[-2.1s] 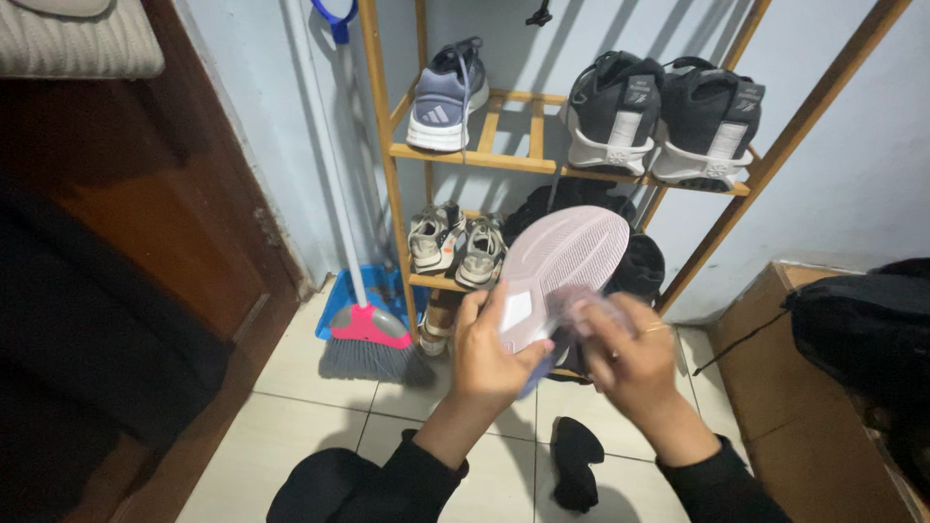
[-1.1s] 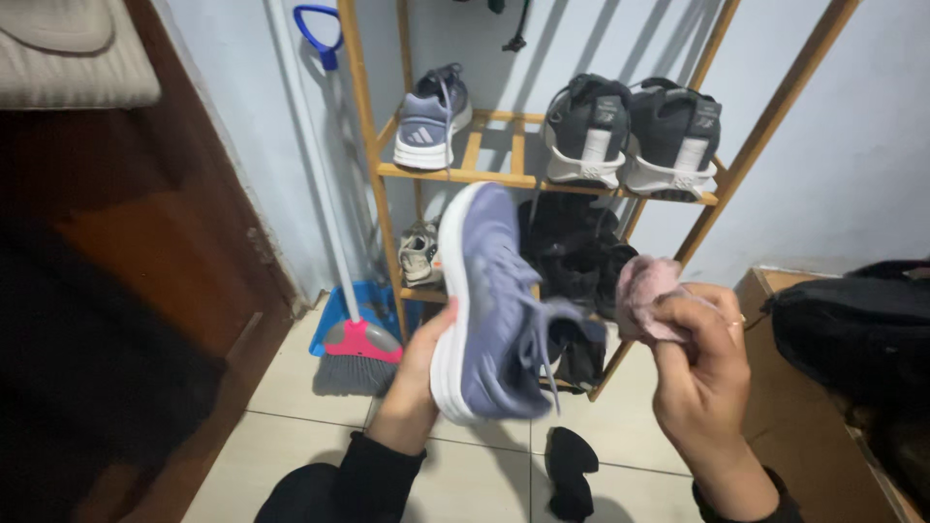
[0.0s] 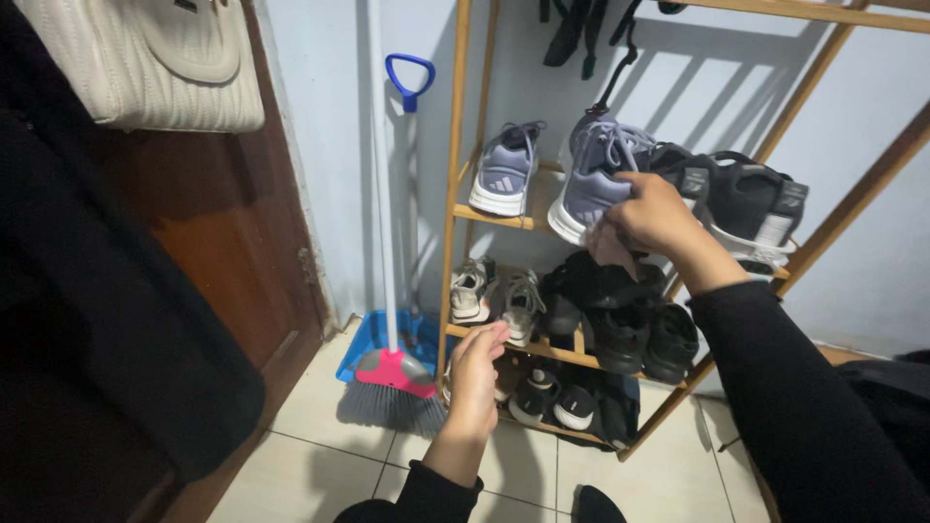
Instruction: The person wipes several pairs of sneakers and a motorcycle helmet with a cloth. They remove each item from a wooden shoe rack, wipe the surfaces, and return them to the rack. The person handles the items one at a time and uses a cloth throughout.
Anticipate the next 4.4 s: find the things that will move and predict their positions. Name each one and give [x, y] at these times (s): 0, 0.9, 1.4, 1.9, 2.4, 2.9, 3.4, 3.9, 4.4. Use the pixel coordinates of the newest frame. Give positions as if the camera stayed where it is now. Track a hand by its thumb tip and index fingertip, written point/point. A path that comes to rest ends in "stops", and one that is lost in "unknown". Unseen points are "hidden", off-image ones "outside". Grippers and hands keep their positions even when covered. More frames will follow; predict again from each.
purple Adidas sneaker: [599, 182] [559, 179] stops
black Nike sneaker with white sole: [680, 174] [680, 174] [651, 188] [668, 206] [592, 357] [610, 413] [621, 441] [612, 448] [614, 432]
small pink cloth: [610, 247] [639, 210] [669, 232] [673, 291] [625, 520] [670, 346] [691, 331] [679, 333] [673, 322]
left hand: [490, 331]/[505, 323] [493, 331]/[506, 330] [514, 336]/[526, 333] [540, 344]/[553, 344] [542, 349]/[578, 358] [558, 384]/[552, 400] [570, 395]/[573, 418] [574, 403]/[571, 410] [568, 388]/[573, 384]
right hand: [617, 213]/[614, 180] [647, 179]/[628, 171] [680, 199]/[687, 164] [691, 258]/[704, 220] [648, 501]/[635, 448] [657, 374]/[663, 344] [697, 353]/[688, 327] [693, 352]/[680, 325] [690, 349]/[684, 319]

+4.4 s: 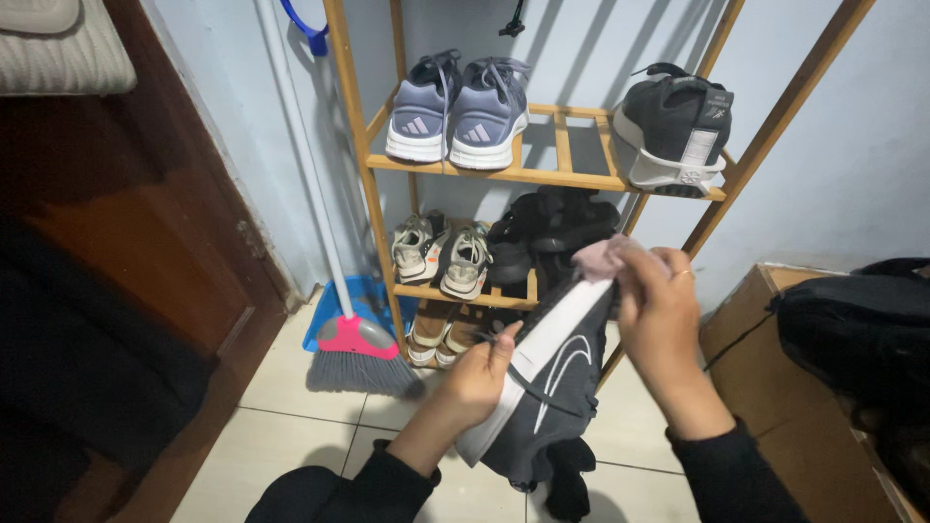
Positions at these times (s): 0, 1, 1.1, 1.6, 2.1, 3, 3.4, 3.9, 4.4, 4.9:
black Nike sneaker with white sole: [545, 378] [532, 300] [526, 294] [484, 283] [455, 298] [469, 338] [478, 343] [484, 338] [515, 349] [542, 387]
small pink cloth: [602, 259] [518, 330] [513, 356] [493, 368] [535, 337] [525, 355] [589, 276] [538, 361] [593, 319] [660, 271]
left hand: [506, 338]/[518, 334] [506, 317]/[486, 292] [502, 310]/[483, 286] [460, 289]/[471, 294] [410, 280]/[464, 276] [469, 326]/[521, 337] [480, 353]/[532, 364] [447, 303]/[499, 310] [466, 326]/[499, 336] [513, 391]/[515, 364]
right hand: [621, 286]/[611, 254] [527, 394]/[510, 341] [509, 419]/[500, 367] [503, 412]/[479, 377] [550, 360]/[532, 336] [545, 381]/[532, 370] [587, 321]/[579, 298] [530, 394]/[524, 373] [604, 317]/[595, 288] [657, 281]/[645, 261]

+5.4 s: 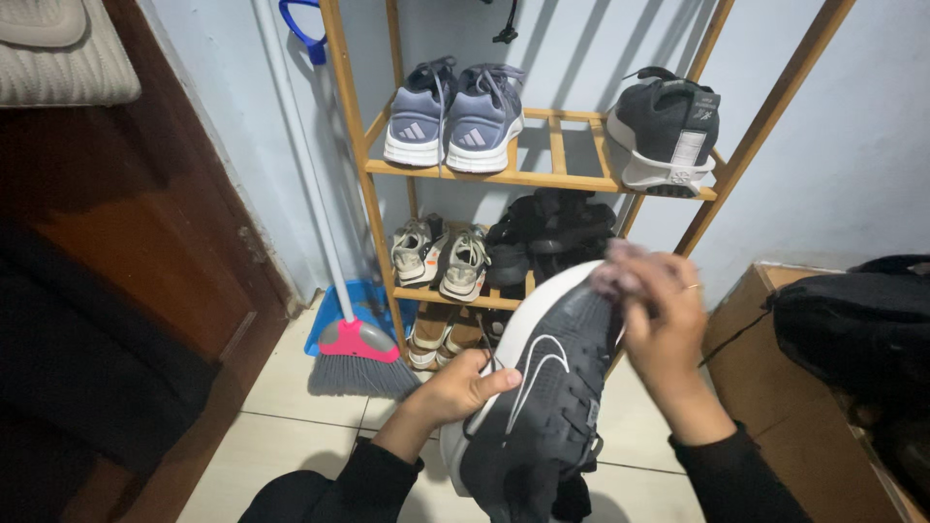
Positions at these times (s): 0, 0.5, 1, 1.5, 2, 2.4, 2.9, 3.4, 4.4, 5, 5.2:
black Nike sneaker with white sole: [538, 389] [535, 380] [531, 376] [531, 391] [526, 387] [530, 385] [531, 381] [531, 366] [485, 313] [484, 325] [484, 322]
small pink cloth: [618, 270] [619, 260] [610, 265] [572, 269] [542, 281] [557, 270] [605, 258] [589, 256] [555, 441] [561, 310] [547, 346]
left hand: [516, 375]/[520, 376] [508, 366]/[516, 369] [508, 355]/[518, 365] [500, 342]/[494, 379] [502, 338]/[494, 375] [507, 342]/[511, 348] [505, 341]/[509, 350] [481, 326]/[503, 357] [427, 293]/[472, 301] [449, 299]/[505, 304] [449, 299]/[497, 295]
right hand: [626, 288]/[608, 275] [623, 286]/[617, 259] [612, 293]/[607, 276] [606, 307]/[586, 278] [589, 310]/[565, 284] [589, 323]/[568, 291] [614, 298]/[599, 269] [615, 297]/[593, 259] [587, 427]/[560, 428] [581, 335]/[562, 319] [573, 374]/[551, 360]

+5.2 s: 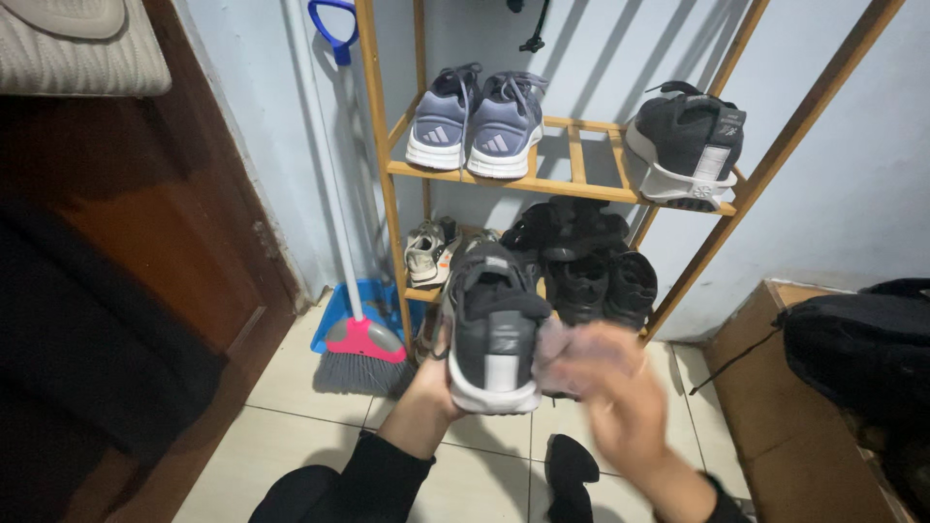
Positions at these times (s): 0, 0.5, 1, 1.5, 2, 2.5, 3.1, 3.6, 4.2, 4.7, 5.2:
black Nike sneaker with white sole: [494, 327] [462, 315] [433, 286] [431, 287] [519, 236] [576, 132] [550, 114] [607, 134] stops
black Nike sneaker with white sole: [686, 145] [686, 145] [686, 145] [686, 145] [686, 145] [686, 145] [686, 145] [680, 128] [607, 223] [502, 314] [559, 402]
small pink cloth: [561, 353] [525, 361] [546, 382] [529, 382] [569, 386] [608, 193] [590, 165] [676, 184] [599, 378] [589, 434] [556, 373]
left hand: [461, 302]/[509, 301] [409, 317]/[459, 308] [379, 323]/[411, 307] [375, 314]/[408, 299] [450, 273]/[495, 261] [468, 286]/[481, 281] [484, 296]/[490, 287] [509, 306]/[515, 297] [473, 290]/[513, 278] [449, 300]/[474, 298] [542, 360]/[543, 336]
right hand: [586, 382]/[565, 367] [547, 389]/[536, 384] [547, 367]/[541, 369] [533, 397]/[531, 377] [584, 368]/[608, 330] [611, 151]/[639, 122] [595, 121]/[625, 90] [684, 161]/[737, 123] [632, 366]/[674, 340] [596, 399]/[602, 360] [571, 402]/[553, 378]

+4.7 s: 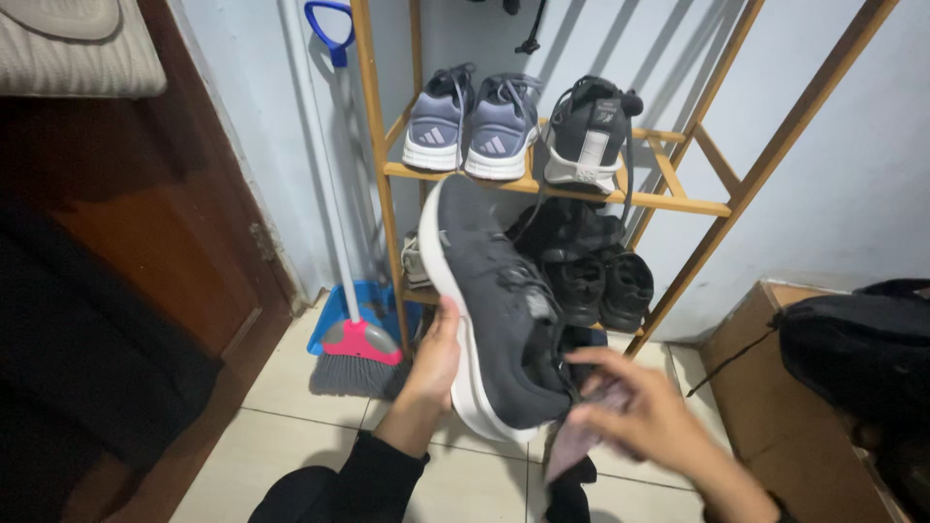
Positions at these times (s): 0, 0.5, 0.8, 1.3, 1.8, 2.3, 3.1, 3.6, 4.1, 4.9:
black Nike sneaker with white sole: [494, 312] [552, 400] [568, 415] [571, 418] [546, 316] [493, 310] [487, 334] [552, 401] [550, 416] [531, 427]
small pink cloth: [581, 431] [548, 371] [614, 329] [659, 306] [523, 347] [477, 418] [540, 404] [637, 301] [637, 287] [549, 333]
left hand: [443, 300]/[468, 298] [535, 360]/[537, 335] [553, 378]/[553, 354] [556, 385]/[557, 358] [510, 336]/[503, 295] [439, 303]/[455, 293] [445, 304]/[496, 308] [531, 397]/[545, 366] [540, 416]/[548, 377] [540, 422]/[534, 370]
right hand: [588, 397]/[594, 358] [564, 401]/[545, 376] [615, 332]/[609, 317] [663, 300]/[664, 292] [534, 401]/[523, 365] [504, 441]/[485, 415] [552, 412]/[548, 393] [625, 316]/[623, 305] [643, 310]/[641, 295] [558, 383]/[552, 357]

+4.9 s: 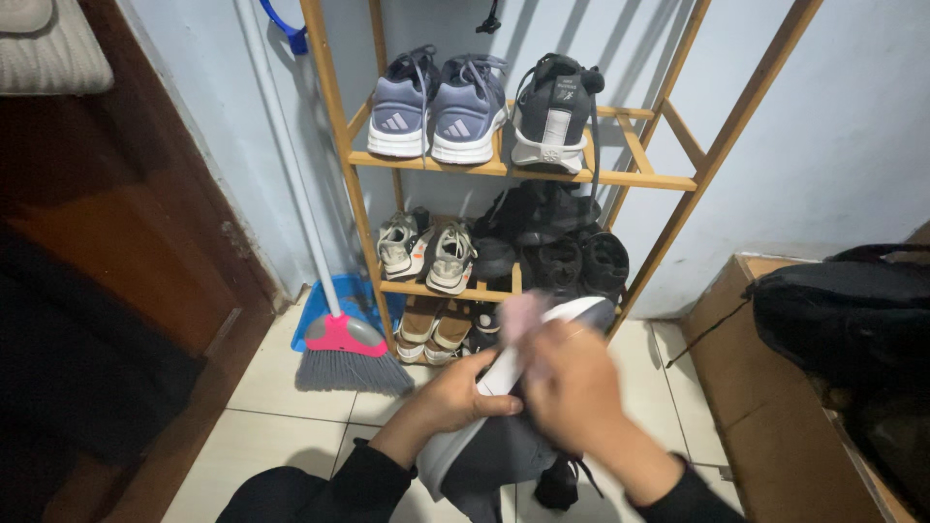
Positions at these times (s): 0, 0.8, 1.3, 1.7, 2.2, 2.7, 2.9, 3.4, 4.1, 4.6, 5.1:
black Nike sneaker with white sole: [506, 414] [514, 375] [496, 376] [498, 388] [500, 386] [484, 346] [490, 361] [472, 334] [454, 314] [421, 294] [512, 231]
small pink cloth: [523, 320] [582, 290] [580, 291] [509, 347] [519, 360] [544, 342] [560, 329] [542, 350] [538, 350] [477, 377] [579, 416]
left hand: [519, 409]/[513, 357] [485, 367]/[510, 350] [471, 355]/[500, 358] [485, 362]/[505, 358] [490, 361]/[510, 359] [441, 320]/[494, 333] [455, 329]/[500, 343] [431, 312]/[474, 314] [416, 291]/[464, 292] [384, 292]/[407, 288] [431, 287]/[442, 255]
right hand: [533, 369]/[526, 344] [580, 311]/[573, 310] [572, 311]/[572, 303] [557, 369]/[539, 365] [542, 394]/[518, 382] [547, 368]/[535, 338] [560, 350]/[561, 322] [541, 367]/[534, 361] [538, 376]/[530, 339] [479, 396]/[515, 351] [590, 390]/[610, 350]

